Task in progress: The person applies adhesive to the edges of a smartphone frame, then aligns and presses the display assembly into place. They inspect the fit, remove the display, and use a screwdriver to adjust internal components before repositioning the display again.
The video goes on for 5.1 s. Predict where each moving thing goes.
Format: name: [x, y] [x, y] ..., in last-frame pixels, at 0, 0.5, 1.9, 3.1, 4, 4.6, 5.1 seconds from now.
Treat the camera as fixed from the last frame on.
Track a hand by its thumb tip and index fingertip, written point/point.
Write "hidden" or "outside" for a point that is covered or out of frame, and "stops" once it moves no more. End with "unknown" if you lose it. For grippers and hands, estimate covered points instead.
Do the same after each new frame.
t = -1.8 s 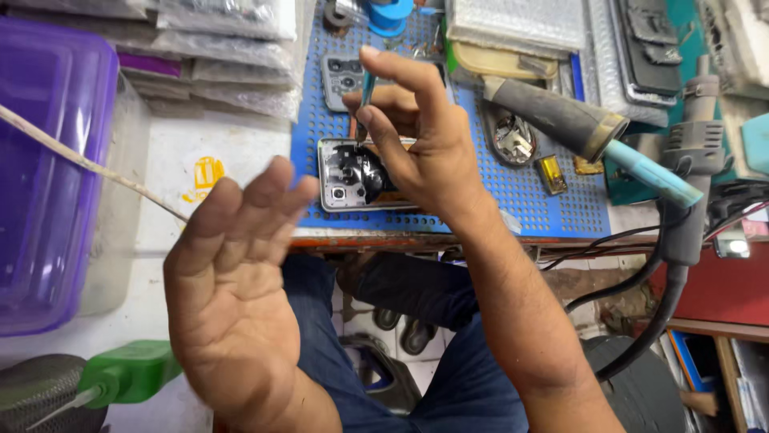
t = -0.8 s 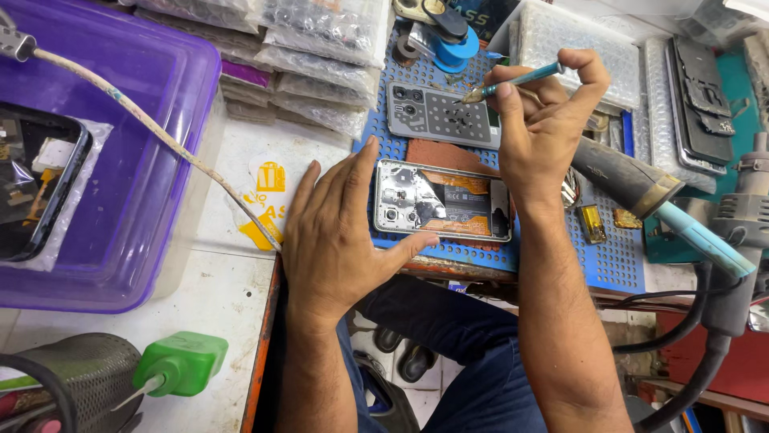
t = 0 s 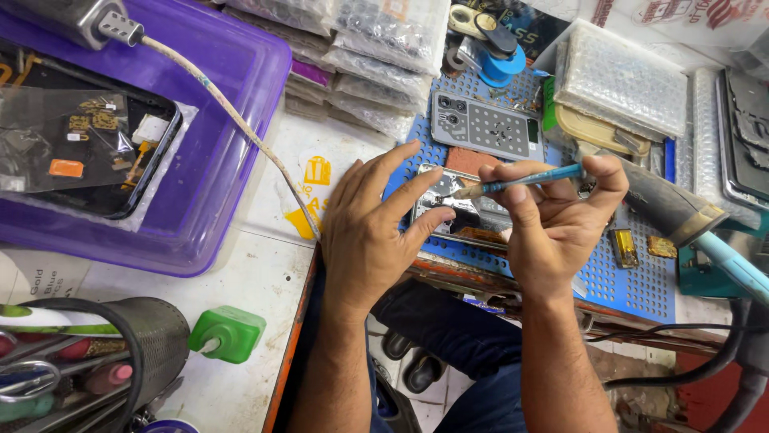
blue precision screwdriver: [519, 180] [516, 210] [488, 157] [484, 158] [498, 190] stops
left hand: [450, 215]/[435, 173] [447, 217]/[429, 207] [438, 193]/[427, 176] [443, 200]/[427, 184] [443, 210]/[423, 205] [459, 251]/[428, 151] [458, 250]/[426, 154]
right hand: [517, 185]/[582, 167] [510, 214]/[582, 205] [487, 168]/[535, 130] [471, 167]/[511, 132] [480, 200]/[540, 178] [498, 200]/[549, 174] [494, 200]/[546, 174]

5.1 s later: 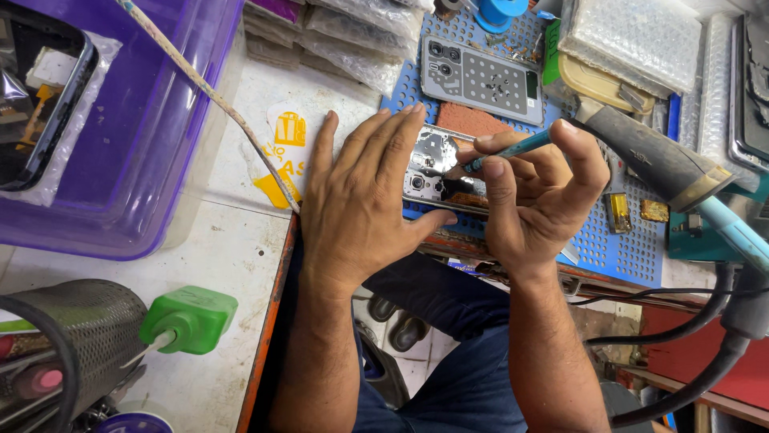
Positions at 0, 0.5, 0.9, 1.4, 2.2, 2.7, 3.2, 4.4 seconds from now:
blue precision screwdriver: [500, 154] [491, 159] [480, 158] [481, 143] [495, 158] [628, 56] [566, 48] [518, 178]
left hand: [449, 220]/[417, 107] [451, 218]/[415, 108] [455, 215]/[417, 106] [454, 214]/[417, 106] [456, 214]/[416, 101] [458, 217]/[421, 104] [466, 212]/[419, 101] [436, 187]/[429, 178]
right hand: [494, 163]/[559, 132] [480, 171]/[554, 144] [471, 164]/[538, 126] [461, 159]/[536, 117] [474, 165]/[552, 130] [609, 68]/[697, 55] [561, 53]/[623, 31] [505, 184]/[591, 172]

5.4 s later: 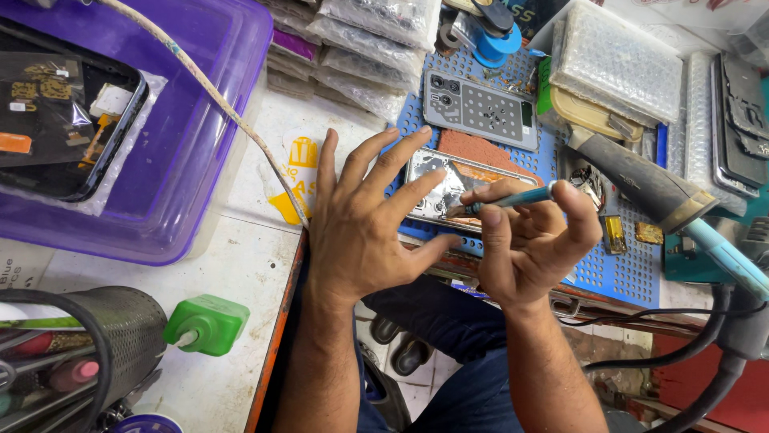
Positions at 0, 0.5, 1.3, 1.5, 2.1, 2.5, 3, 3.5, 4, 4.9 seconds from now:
blue precision screwdriver: [501, 201] [490, 202] [489, 207] [486, 200] [482, 219] [623, 150] [558, 112] [509, 172] [505, 196] [485, 189]
left hand: [448, 236]/[440, 176] [446, 235]/[425, 144] [445, 234]/[420, 139] [432, 229]/[422, 136] [428, 228]/[415, 127] [432, 227]/[421, 131] [450, 224]/[425, 128] [435, 206]/[432, 182] [435, 210]/[427, 202] [444, 241]/[424, 161]
right hand: [490, 207]/[555, 190] [479, 208]/[539, 184] [469, 212]/[544, 196] [466, 217]/[536, 192] [463, 224]/[530, 213] [602, 157]/[681, 166] [554, 115]/[612, 100] [512, 179]/[581, 157] [496, 204]/[570, 195] [477, 201]/[533, 176]

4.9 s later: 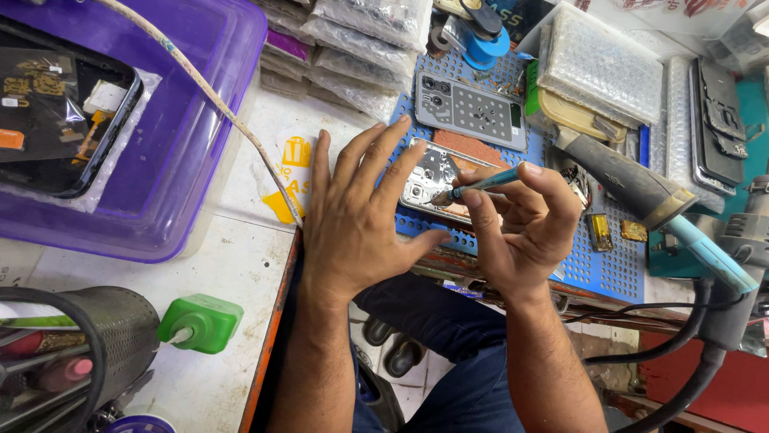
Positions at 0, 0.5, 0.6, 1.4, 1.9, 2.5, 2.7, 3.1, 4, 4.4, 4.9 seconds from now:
blue precision screwdriver: [481, 184] [469, 183] [466, 175] [468, 172] [462, 183] [541, 91] [529, 90] [528, 116] [587, 143] [492, 175] [483, 180]
left hand: [441, 236]/[421, 158] [444, 225]/[408, 127] [444, 225]/[407, 127] [445, 224]/[412, 130] [446, 225]/[409, 130] [448, 226]/[413, 132] [449, 224]/[412, 131] [433, 191]/[412, 139] [424, 188]/[411, 180] [418, 190]/[410, 182] [417, 188]/[409, 183]
right hand: [473, 197]/[527, 171] [457, 193]/[511, 164] [457, 191]/[511, 158] [449, 195]/[520, 168] [452, 200]/[505, 168] [539, 95]/[600, 74] [522, 98]/[575, 77] [527, 122]/[594, 96] [595, 150]/[604, 124] [490, 177]/[560, 167] [476, 183]/[539, 178]

